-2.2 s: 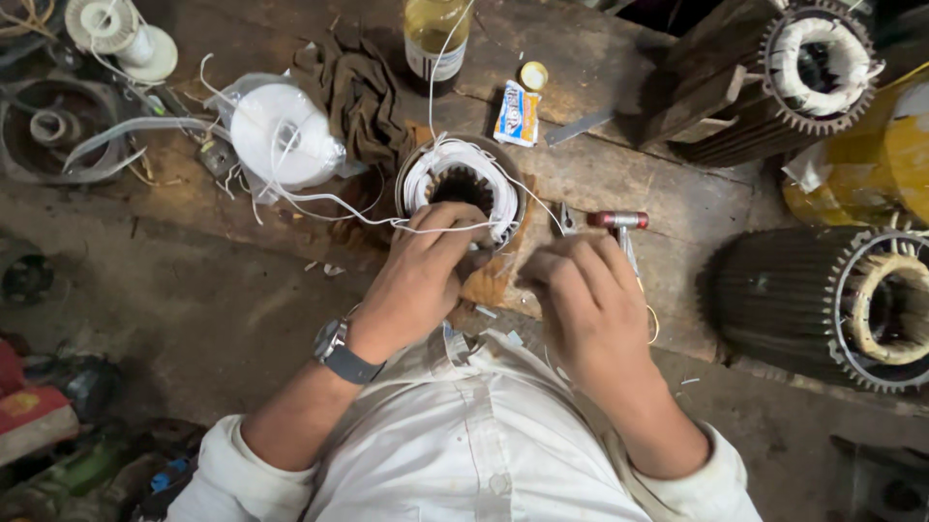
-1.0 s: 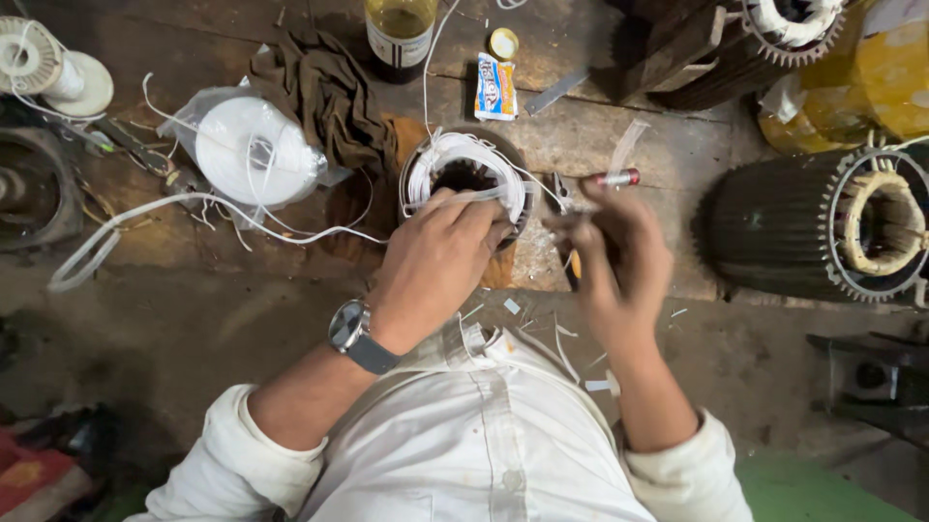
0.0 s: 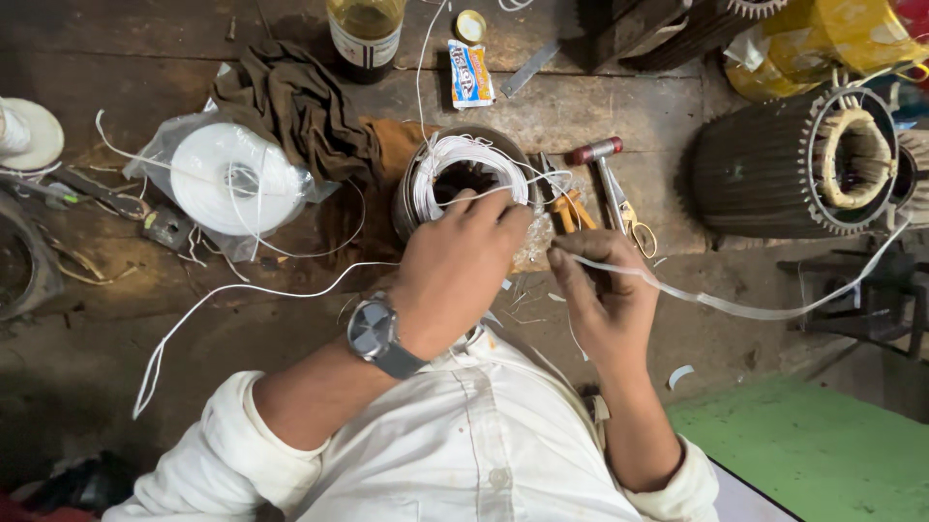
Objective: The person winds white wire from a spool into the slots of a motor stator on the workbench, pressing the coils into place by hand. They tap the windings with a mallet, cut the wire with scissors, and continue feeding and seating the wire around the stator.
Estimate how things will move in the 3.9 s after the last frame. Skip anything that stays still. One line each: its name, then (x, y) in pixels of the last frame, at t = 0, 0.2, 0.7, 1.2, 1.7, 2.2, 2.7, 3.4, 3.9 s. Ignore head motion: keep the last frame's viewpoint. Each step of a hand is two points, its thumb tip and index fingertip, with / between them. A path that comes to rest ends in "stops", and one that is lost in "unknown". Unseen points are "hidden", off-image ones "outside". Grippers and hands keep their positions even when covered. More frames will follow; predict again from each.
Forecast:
motor stator with white windings: (464, 186) (465, 185) (463, 183) (453, 182) (450, 178) (444, 174) (469, 177) (467, 180) (464, 189)
long white lead wire: (653, 283) (640, 314) (577, 342) (564, 341) (556, 335) (564, 324) (579, 313) (554, 281) (412, 248)
left hand: (502, 243)/(513, 226) (505, 235)/(512, 224) (510, 234)/(513, 220) (501, 215)/(500, 210) (494, 200)/(494, 189) (498, 202)/(491, 193) (511, 230)/(505, 217) (502, 225)/(506, 222) (477, 264)/(482, 243)
right hand: (554, 260)/(563, 252) (537, 268)/(553, 265) (510, 278)/(527, 267) (515, 283)/(523, 268) (520, 304)/(516, 281) (530, 298)/(525, 280) (533, 288)/(522, 261) (520, 223)/(525, 205) (520, 215)/(520, 201)

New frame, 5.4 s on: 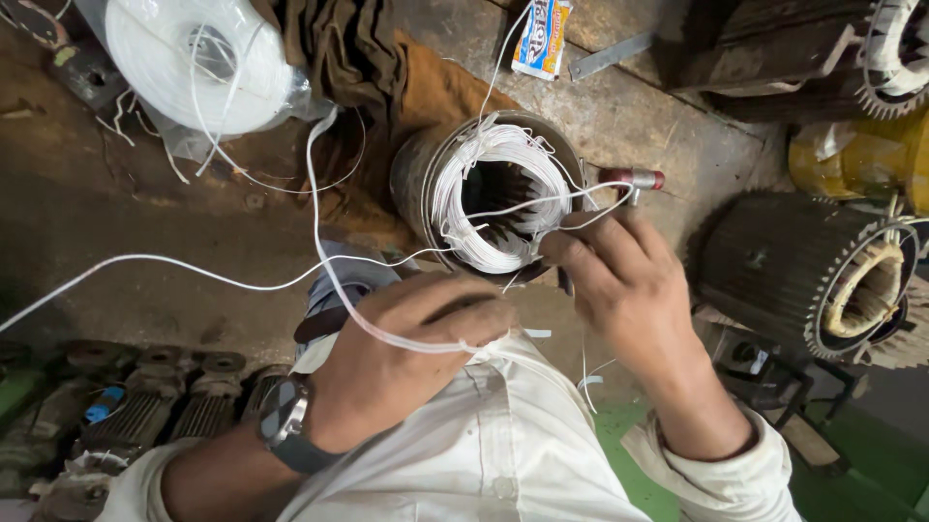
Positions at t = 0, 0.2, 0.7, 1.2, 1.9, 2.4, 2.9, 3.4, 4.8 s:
motor stator with white windings: (491, 194) (491, 194) (496, 186) (493, 186) (493, 188) (509, 207) stops
long white lead wire: (363, 322) (599, 218) (575, 286) (430, 317) (560, 324) (570, 328) (506, 428) (557, 390) (821, 163)
left hand: (484, 335)/(506, 312) (484, 352)/(520, 323) (529, 259)/(530, 251) (507, 267)/(532, 241) (497, 287)/(542, 273) (580, 380)/(555, 334) (483, 452)/(451, 411) (528, 433)/(536, 405) (446, 277)/(488, 236)
right hand: (581, 273)/(551, 247) (586, 275)/(567, 251) (558, 263)/(571, 246) (551, 251)/(547, 252) (563, 232)/(591, 215) (581, 304)/(603, 298) (577, 453)/(576, 413) (538, 409)/(566, 410) (639, 160)/(707, 43)

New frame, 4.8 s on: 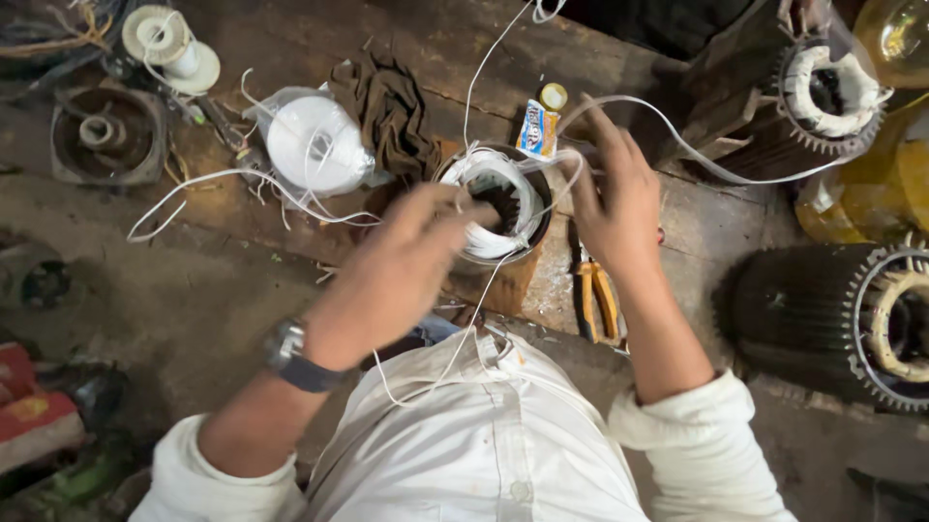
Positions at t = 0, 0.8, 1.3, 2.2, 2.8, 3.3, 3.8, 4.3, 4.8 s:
long white lead wire: (653, 113) (552, 293) (636, 300) (604, 274) (558, 229) (555, 71) (555, 78) (551, 78) (545, 78)
left hand: (444, 247)/(472, 215) (488, 184)/(493, 165) (494, 188)/(505, 160) (567, 151)/(621, 145) (576, 172)/(620, 172) (528, 190)/(556, 149) (546, 183)/(562, 151) (545, 153)/(579, 141) (524, 163)/(560, 139)
right hand: (540, 127)/(560, 60) (539, 214)/(547, 189) (525, 231)/(540, 198) (634, 261)/(610, 233) (525, 289)/(560, 259) (540, 227)/(551, 215) (515, 192)/(551, 178) (522, 218)/(561, 204) (534, 204)/(547, 178)

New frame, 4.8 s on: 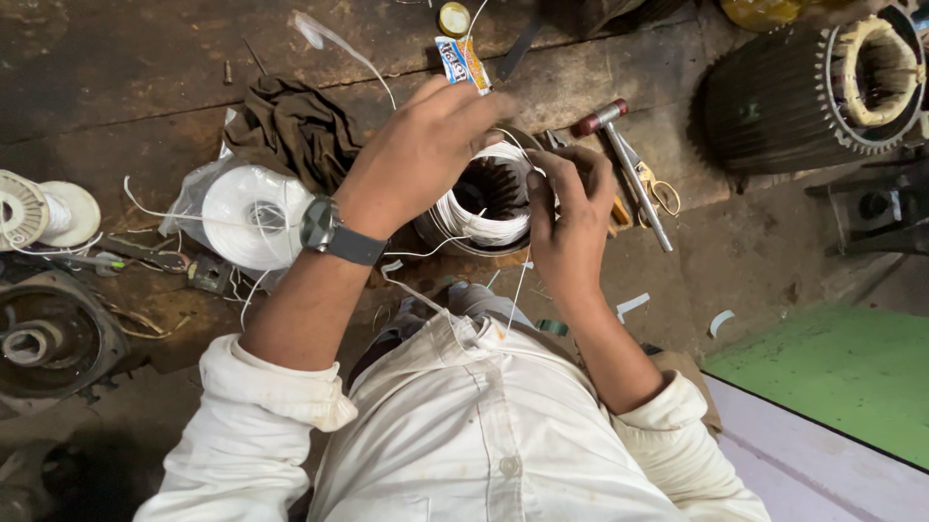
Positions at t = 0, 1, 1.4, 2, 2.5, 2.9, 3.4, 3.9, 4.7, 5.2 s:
thin white binding strip: (315, 262) (315, 262) (315, 262) (315, 262) (315, 262) (315, 262) (315, 262) (315, 262) (380, 244) (483, 332)
left hand: (504, 127)/(535, 87) (488, 158)/(496, 133) (475, 194)/(458, 138) (440, 173)/(446, 142) (484, 244)/(514, 208) (495, 250)/(523, 217) (486, 249)/(508, 224) (509, 239)/(523, 209) (350, 282)/(344, 265) (352, 358)/(349, 345)
right hand: (526, 156)/(528, 125) (507, 162)/(494, 116) (522, 171)/(510, 130) (534, 240)/(515, 138) (512, 260)/(503, 134) (511, 258)/(499, 131) (513, 250)/(499, 110) (524, 265)/(507, 125) (514, 314)/(494, 288) (634, 312)/(626, 277)

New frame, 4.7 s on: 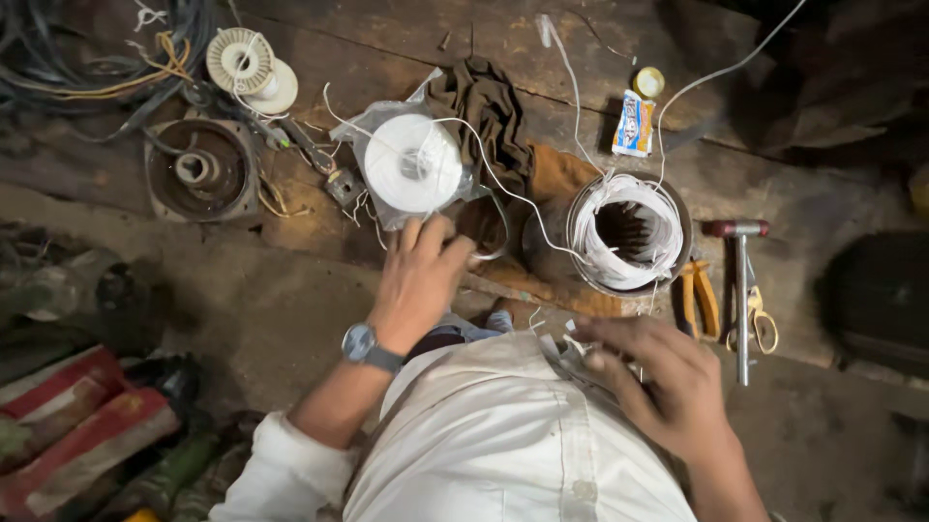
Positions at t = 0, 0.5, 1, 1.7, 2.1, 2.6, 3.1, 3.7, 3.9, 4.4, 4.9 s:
thin white binding strip: (496, 244) (551, 361) (633, 323) (542, 250) (469, 268) (465, 273) (467, 271) (577, 310) (581, 329) (573, 328) (590, 267)
left hand: (470, 259)/(473, 243) (433, 323)/(437, 311) (499, 311)/(509, 283) (570, 248)/(568, 215) (569, 295)/(576, 273) (557, 299)/(583, 273) (567, 302)/(590, 277) (596, 320)/(580, 314) (590, 350)/(574, 285) (594, 293)/(594, 284) (582, 299)/(582, 280)
right hand: (600, 361)/(598, 329) (748, 412)/(755, 377) (738, 387)/(746, 370) (694, 249)/(681, 234) (643, 258)/(634, 237) (631, 255)/(610, 234) (607, 257)/(585, 244) (601, 329)/(604, 310) (613, 313)/(617, 306) (617, 416)/(621, 404) (705, 262)/(698, 244)

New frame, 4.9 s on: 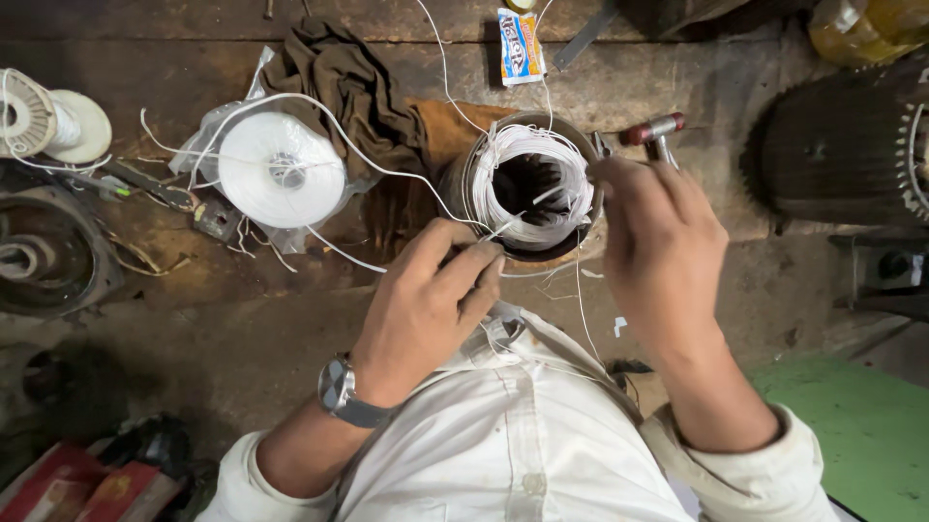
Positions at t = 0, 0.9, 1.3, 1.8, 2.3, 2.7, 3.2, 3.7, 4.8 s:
red-headed mallet with metal handle: (665, 152) (665, 152) (665, 152) (665, 152) (665, 152) (665, 152) (665, 152) (665, 152) (709, 147)
thin white binding strip: (501, 229) (500, 230) (502, 235) (496, 251) (521, 273) (505, 282) (479, 348) (560, 282) (480, 305)
left hand: (499, 270)/(493, 250) (490, 274)/(500, 238) (505, 272)/(511, 247) (462, 297)/(465, 277) (506, 276)/(502, 263) (549, 222)/(517, 206) (607, 174)/(579, 184) (539, 265)/(532, 235) (476, 244)/(481, 233)
right hand: (614, 192)/(601, 175) (519, 195)/(487, 188) (510, 226)/(477, 213) (501, 318)/(486, 263) (504, 317)/(491, 294) (470, 362)/(459, 356) (474, 356)/(472, 346) (682, 268)/(621, 240) (773, 302)/(748, 248)

